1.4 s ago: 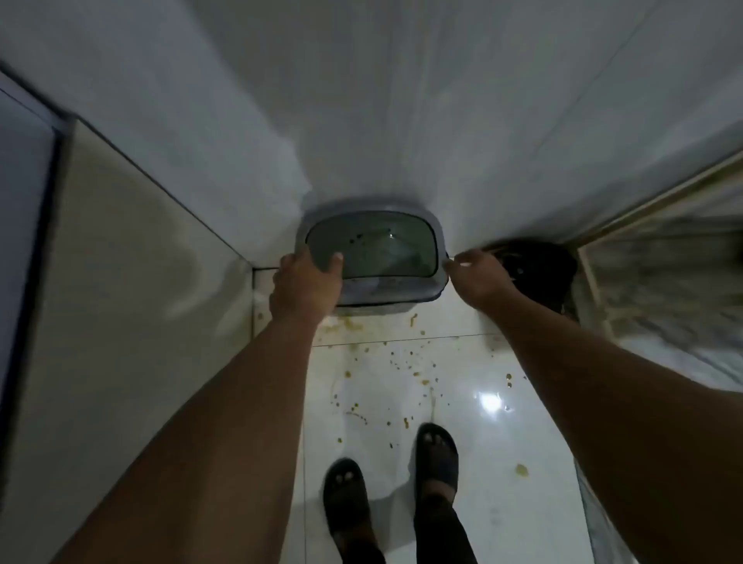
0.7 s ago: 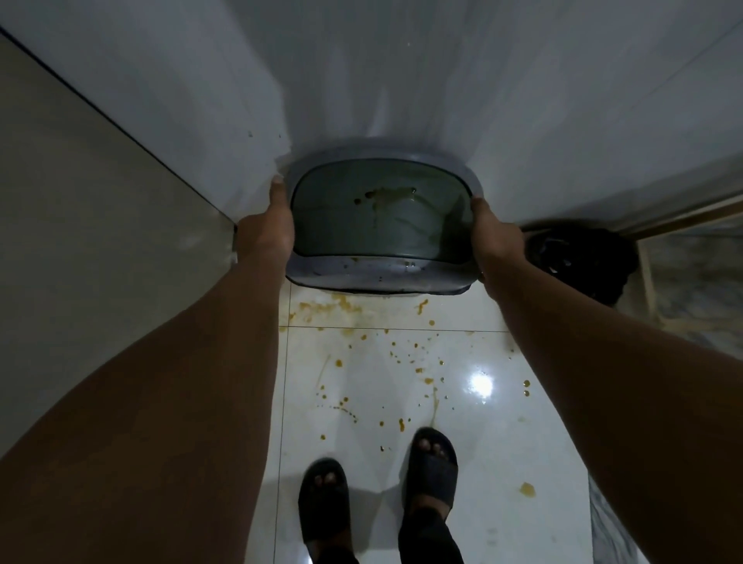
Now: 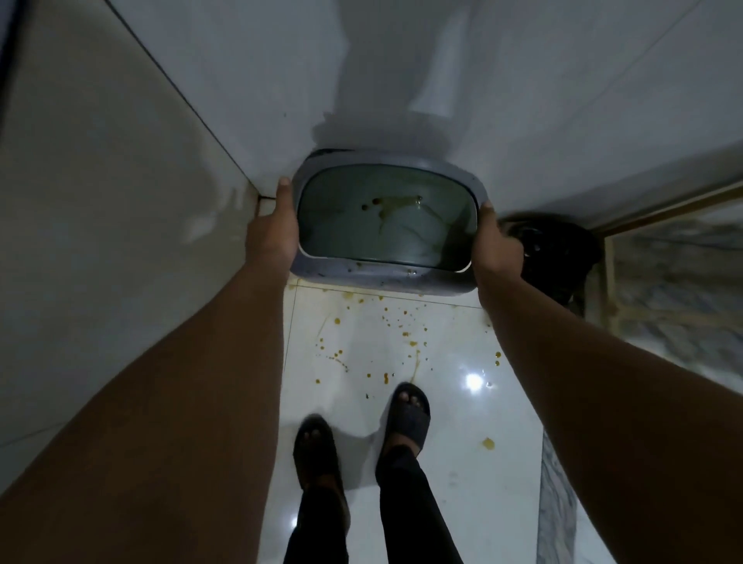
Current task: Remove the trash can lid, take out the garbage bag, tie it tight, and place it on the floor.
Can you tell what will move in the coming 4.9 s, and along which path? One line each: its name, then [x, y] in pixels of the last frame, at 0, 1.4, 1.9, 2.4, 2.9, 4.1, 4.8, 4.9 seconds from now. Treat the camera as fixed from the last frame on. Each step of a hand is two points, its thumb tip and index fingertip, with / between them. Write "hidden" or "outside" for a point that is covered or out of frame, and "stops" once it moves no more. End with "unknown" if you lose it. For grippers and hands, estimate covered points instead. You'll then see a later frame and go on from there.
gray and green swing lid: [388, 219] [372, 327] stops
black garbage bag: hidden [379, 170] [379, 170] [372, 201] [371, 228] [375, 244] stops
left hand: [280, 169]/[290, 216] [322, 311]/[323, 325] [318, 295]/[324, 315] [294, 199]/[303, 205] [294, 234]/[298, 231] [293, 253]/[294, 252] [286, 246]/[279, 250] [276, 253]/[275, 256]
right hand: [492, 199]/[488, 232] [420, 313]/[412, 331] [422, 306]/[414, 323] [456, 223]/[450, 226] [458, 250]/[459, 252] [442, 275]/[441, 275] [443, 271]/[441, 274] [436, 266]/[434, 269]

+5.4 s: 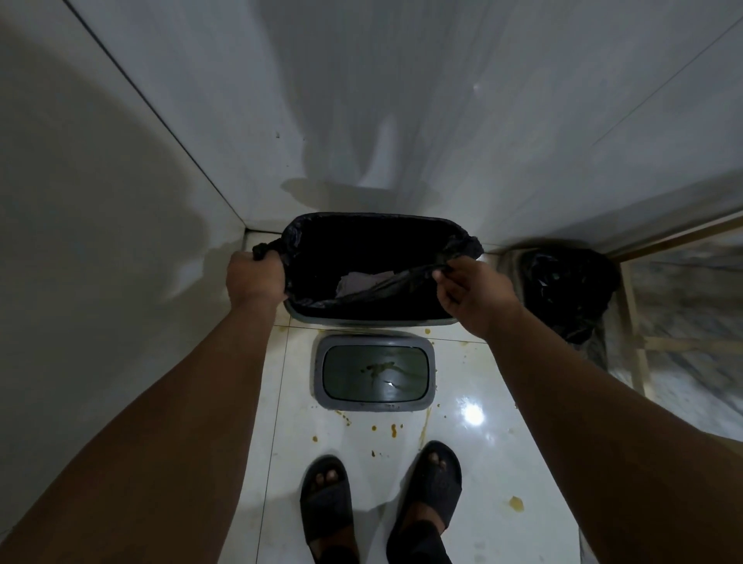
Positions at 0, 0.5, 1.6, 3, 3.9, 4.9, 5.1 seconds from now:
black garbage bag: [371, 265] [406, 253] [403, 272] [389, 299] [390, 289] [378, 287] [380, 290]
left hand: [274, 253]/[273, 260] [343, 196]/[344, 201] [372, 242]/[378, 238] [374, 267]/[390, 267] [374, 248]/[386, 261] [375, 251]/[384, 260] [368, 265]/[379, 263]
right hand: [447, 265]/[445, 267] [477, 232]/[477, 223] [438, 241]/[429, 256] [419, 271]/[412, 292] [414, 256]/[410, 270] [377, 274]/[379, 260] [385, 265]/[376, 277]

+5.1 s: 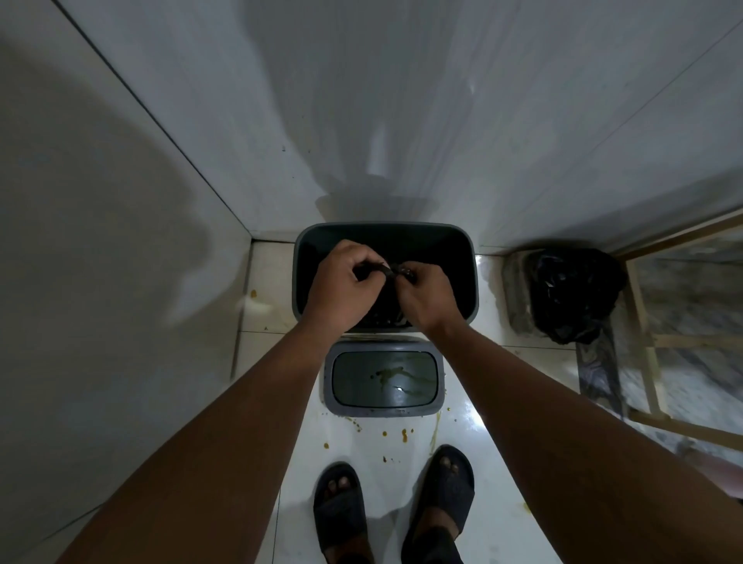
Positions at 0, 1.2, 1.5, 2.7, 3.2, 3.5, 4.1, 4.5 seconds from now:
black garbage bag: [387, 295] [383, 282] [399, 276] [291, 304] [253, 529] [268, 557] [250, 561] outside
left hand: [377, 274]/[387, 271] [293, 269]/[302, 267] [382, 298]/[376, 251] [154, 364]/[158, 343] outside outside outside outside
right hand: [393, 273]/[385, 284] [449, 254]/[441, 249] [432, 223]/[425, 228] [248, 318]/[269, 303] outside outside outside outside

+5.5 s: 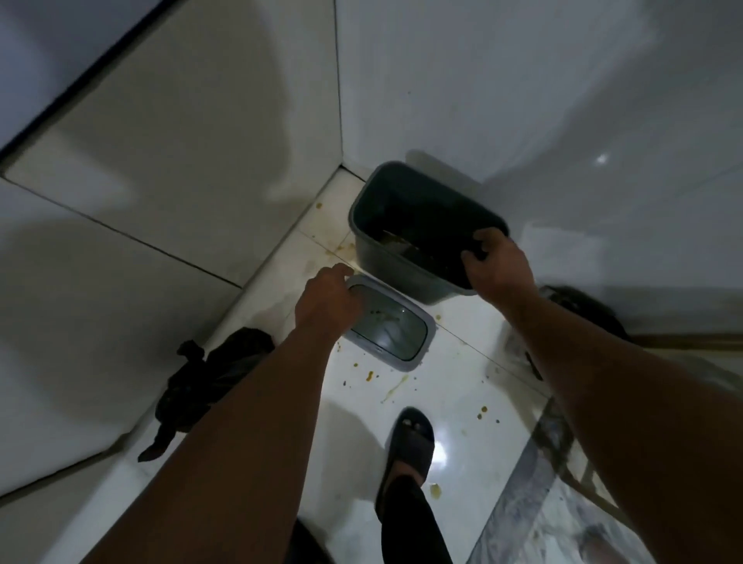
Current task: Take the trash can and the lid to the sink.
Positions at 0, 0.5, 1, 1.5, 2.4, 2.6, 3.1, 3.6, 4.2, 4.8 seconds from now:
gray and green swing lid: [388, 323] [388, 323] [381, 323] [372, 324] [230, 421] hidden hidden hidden hidden hidden
green trash can: [424, 236] [427, 231] [423, 219] [420, 222] [559, 57] outside hidden hidden hidden hidden
left hand: [357, 292]/[350, 270] [348, 301]/[339, 291] [336, 316]/[328, 309] [331, 321]/[322, 316] outside unknown
right hand: [463, 253]/[475, 236] [495, 248]/[506, 226] [491, 251]/[503, 220] [485, 255]/[483, 243] unknown

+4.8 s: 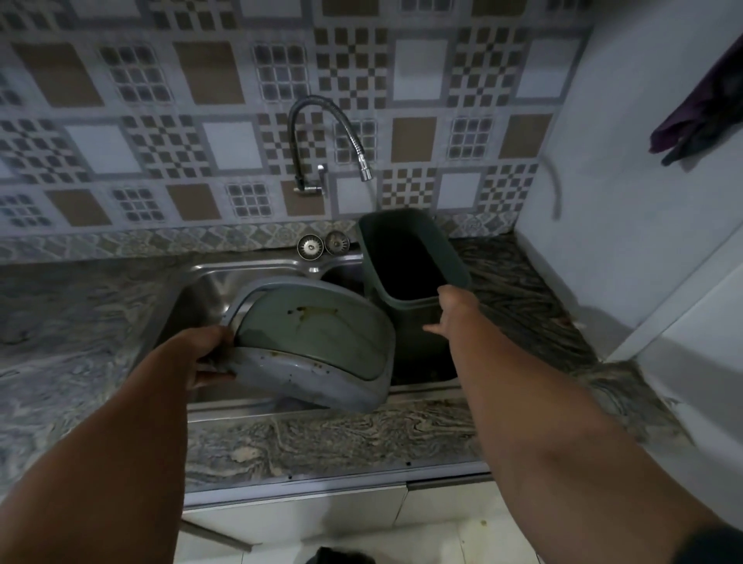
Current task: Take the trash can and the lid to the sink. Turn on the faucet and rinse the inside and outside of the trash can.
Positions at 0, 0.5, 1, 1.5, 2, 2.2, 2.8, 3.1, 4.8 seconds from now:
gray and green swing lid: [309, 341] [351, 363] [522, 413] [558, 369] [542, 362] [548, 358] [509, 346] stops
green trash can: [411, 288] [412, 283] [412, 283] [412, 283] [412, 283] [412, 283] [412, 283] [414, 290] [359, 284]
left hand: [238, 343]/[233, 347] [253, 385]/[258, 384] [442, 393]/[432, 393] [500, 326]/[492, 328] [500, 312]/[489, 309] [504, 319]/[497, 318] [411, 274]/[414, 276] [382, 285]/[373, 287] [318, 279]/[326, 288]
right hand: [436, 293]/[448, 297] [446, 356]/[433, 383] [661, 433]/[634, 472] [663, 375]/[647, 397] [629, 355]/[618, 383] [633, 349]/[630, 371] [529, 260]/[530, 280] [485, 212]/[487, 229] [324, 169]/[324, 174]

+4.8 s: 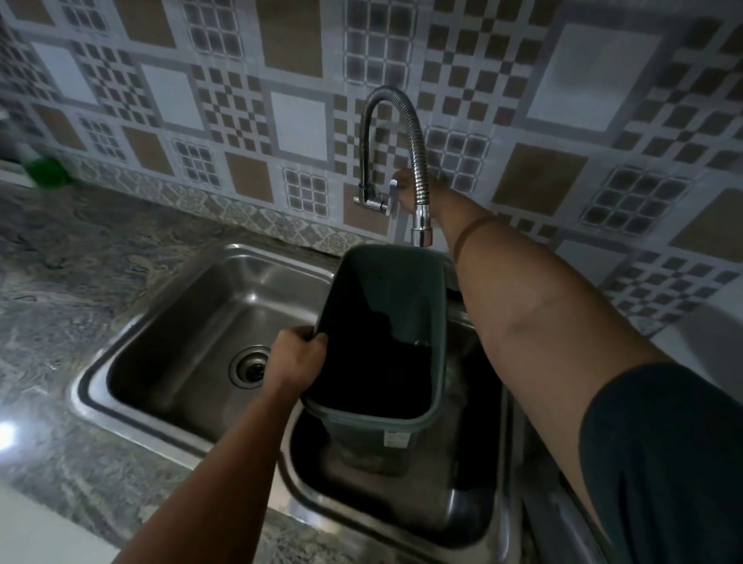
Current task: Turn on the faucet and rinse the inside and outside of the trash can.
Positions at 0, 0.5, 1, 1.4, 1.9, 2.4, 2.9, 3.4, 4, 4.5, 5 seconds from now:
green trash can: [381, 355] [388, 354] [393, 357] [399, 359] [402, 363] [420, 356] [430, 333] [436, 321] [451, 309] [456, 319] [441, 346]
left hand: [321, 338]/[328, 351] [328, 336]/[335, 350] [343, 336]/[344, 348] [350, 343]/[349, 340] [341, 354]/[351, 348] [347, 349]/[354, 342] [348, 329]/[355, 330] [357, 346]/[366, 332] [363, 369]/[358, 331] [452, 486]/[457, 458] [391, 415]/[399, 414]
right hand: [394, 187]/[394, 191] [399, 197]/[396, 203] [408, 189]/[398, 195] [436, 217]/[428, 202] [460, 332]/[464, 326] [484, 328]/[474, 320] [484, 313]/[487, 287] [467, 333]/[493, 297] [478, 337]/[502, 328] [496, 341]/[538, 331] [437, 335]/[472, 335]

